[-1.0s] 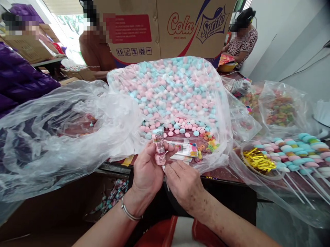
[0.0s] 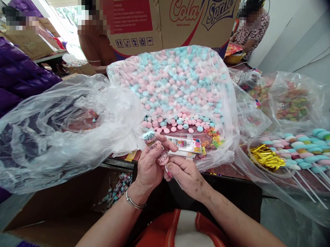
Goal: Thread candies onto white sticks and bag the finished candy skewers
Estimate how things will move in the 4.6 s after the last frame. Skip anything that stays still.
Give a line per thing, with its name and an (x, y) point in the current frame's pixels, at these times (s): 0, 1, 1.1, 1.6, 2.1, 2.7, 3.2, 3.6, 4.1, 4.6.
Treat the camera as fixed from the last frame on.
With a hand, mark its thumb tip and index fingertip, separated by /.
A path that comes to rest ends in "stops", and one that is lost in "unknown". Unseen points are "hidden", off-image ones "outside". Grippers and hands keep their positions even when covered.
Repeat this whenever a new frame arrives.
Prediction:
wrapped candy skewer: (157, 149) (152, 153) (151, 154) (107, 176) hidden hidden hidden hidden hidden hidden
clear printed candy wrapper: (183, 144) (183, 144) (183, 144) (183, 144) (183, 144) (186, 143) (212, 158) (216, 173) (223, 171) (219, 169)
left hand: (161, 144)/(166, 141) (150, 144)/(158, 143) (148, 143)/(156, 143) (116, 181)/(114, 174) (174, 148)/(173, 149) (184, 141)/(181, 146) (207, 160)/(209, 161) (219, 165)/(211, 172) (223, 168)/(215, 173) (218, 165)/(211, 175)
right hand: (167, 164)/(164, 173) (161, 176)/(157, 173) (162, 177)/(161, 180) (176, 195)/(172, 200) (175, 200)/(171, 203) (206, 164)/(201, 160) (221, 159)/(215, 159) (240, 162)/(232, 168) (242, 164)/(237, 172) (314, 158)/(313, 159)

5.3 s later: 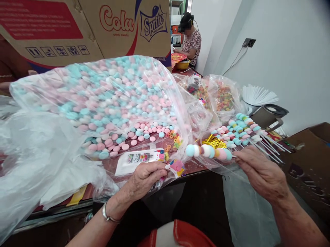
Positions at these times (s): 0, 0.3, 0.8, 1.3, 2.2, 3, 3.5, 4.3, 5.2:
clear printed candy wrapper: (165, 174) (162, 177) (164, 184) (162, 183) (141, 225) (135, 165) (138, 163) (143, 160) (135, 158)
pastel candy skewer with blue tip: (209, 152) (198, 163) (193, 173) (191, 173) (172, 204) (159, 173) (154, 177) (153, 177) (151, 171)
left hand: (166, 171)/(165, 180) (164, 171)/(162, 182) (168, 180)/(166, 188) (168, 178)/(165, 185) (182, 221)/(182, 202) (145, 183)/(146, 179) (148, 148)/(148, 152) (146, 148)/(150, 150) (137, 147)/(140, 146)
right hand: (239, 161)/(230, 155) (230, 167)/(220, 161) (225, 170)/(217, 170) (221, 169)/(217, 173) (199, 200)/(205, 210) (183, 192)/(182, 203) (176, 196)/(177, 208) (169, 203)/(166, 216) (171, 190)/(170, 202)

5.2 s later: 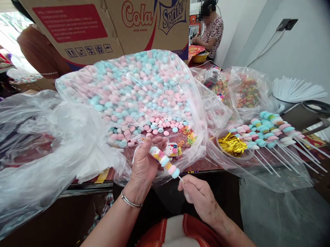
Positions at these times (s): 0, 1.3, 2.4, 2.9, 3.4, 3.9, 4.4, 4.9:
clear printed candy wrapper: (151, 148) (150, 145) (155, 147) (164, 143) (159, 153) (162, 145) (169, 136) (184, 167)
pastel candy skewer with blue tip: (165, 162) (165, 160) (166, 161) (169, 153) (160, 154) (164, 148) (169, 138) (185, 167)
left hand: (152, 138)/(155, 137) (154, 138)/(156, 138) (158, 139)/(161, 146) (176, 153)/(178, 155) (157, 134)/(157, 138) (177, 149)/(178, 162) (181, 150)/(179, 162) (185, 175)/(185, 171)
right hand: (183, 182)/(181, 193) (185, 178)/(186, 188) (184, 180)/(179, 183) (179, 172)/(180, 183) (181, 179)/(179, 186) (180, 171)/(175, 177) (193, 164)/(190, 154) (191, 169)/(185, 165)

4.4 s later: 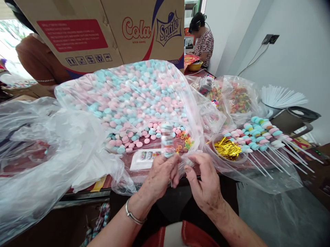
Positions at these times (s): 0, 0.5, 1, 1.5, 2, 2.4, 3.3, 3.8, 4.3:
clear printed candy wrapper: (168, 141) (183, 172) (193, 165) (195, 150) (193, 145) (210, 147) hidden hidden (195, 142)
pastel candy skewer with blue tip: (168, 143) (183, 172) (193, 165) (195, 150) (193, 145) (210, 147) hidden hidden (195, 142)
gold twist tie: hidden hidden hidden hidden (228, 140) (188, 153) hidden hidden hidden
left hand: (180, 155)/(178, 166) (184, 179)/(183, 175) (177, 171)/(182, 175) (186, 158)/(183, 170) (185, 157)/(186, 166) (198, 160)/(199, 170) (189, 166)/(189, 171) (184, 170)/(185, 176) (181, 157)/(187, 159)
right hand: (191, 168)/(188, 158) (189, 173)/(183, 169) (207, 159)/(202, 159) (225, 139)/(223, 140) (236, 138)/(233, 142) (200, 157)/(197, 161) (190, 169)/(188, 170) (191, 171)/(189, 171) (191, 151)/(190, 158)

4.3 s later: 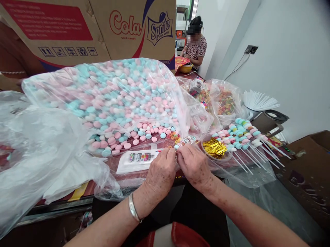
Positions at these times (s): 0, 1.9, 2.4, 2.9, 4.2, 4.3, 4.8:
clear printed candy wrapper: (140, 159) (140, 159) (146, 159) (147, 159) (173, 170) (177, 169) (173, 168)
right hand: (181, 152)/(179, 159) (126, 209)/(128, 214) (137, 223)/(138, 227) (157, 183)/(153, 190) (184, 162)/(189, 174) (188, 162)/(194, 176) (239, 151)/(239, 158)

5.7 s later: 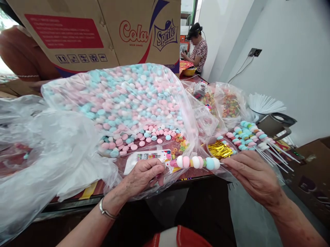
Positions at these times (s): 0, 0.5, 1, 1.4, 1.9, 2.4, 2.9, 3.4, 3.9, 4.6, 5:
clear printed candy wrapper: (161, 172) (165, 174) (164, 178) (164, 179) (161, 175) (160, 182) (159, 183) (147, 195) (153, 189) (140, 165) (141, 157)
pastel candy skewer with white tip: (198, 163) (197, 170) (193, 172) (190, 169) (186, 169) (183, 174) (180, 175) (173, 181) (171, 177) (156, 174) (161, 167)
left hand: (164, 166)/(161, 178) (167, 169)/(161, 181) (167, 172)/(162, 181) (166, 175)/(161, 182) (163, 172)/(159, 178) (165, 178)/(162, 182) (167, 183)/(166, 184) (173, 192)/(169, 187) (176, 180)/(176, 165) (140, 147)/(139, 147) (151, 147)/(151, 148)
right hand: (230, 167)/(222, 163) (227, 168)/(218, 167) (223, 167)/(217, 169) (221, 168)/(214, 169) (216, 169)/(212, 174) (211, 172)/(209, 179) (206, 172)/(205, 177) (197, 182)/(201, 192) (188, 184)/(190, 195) (178, 187)/(177, 195) (181, 181)/(178, 186)

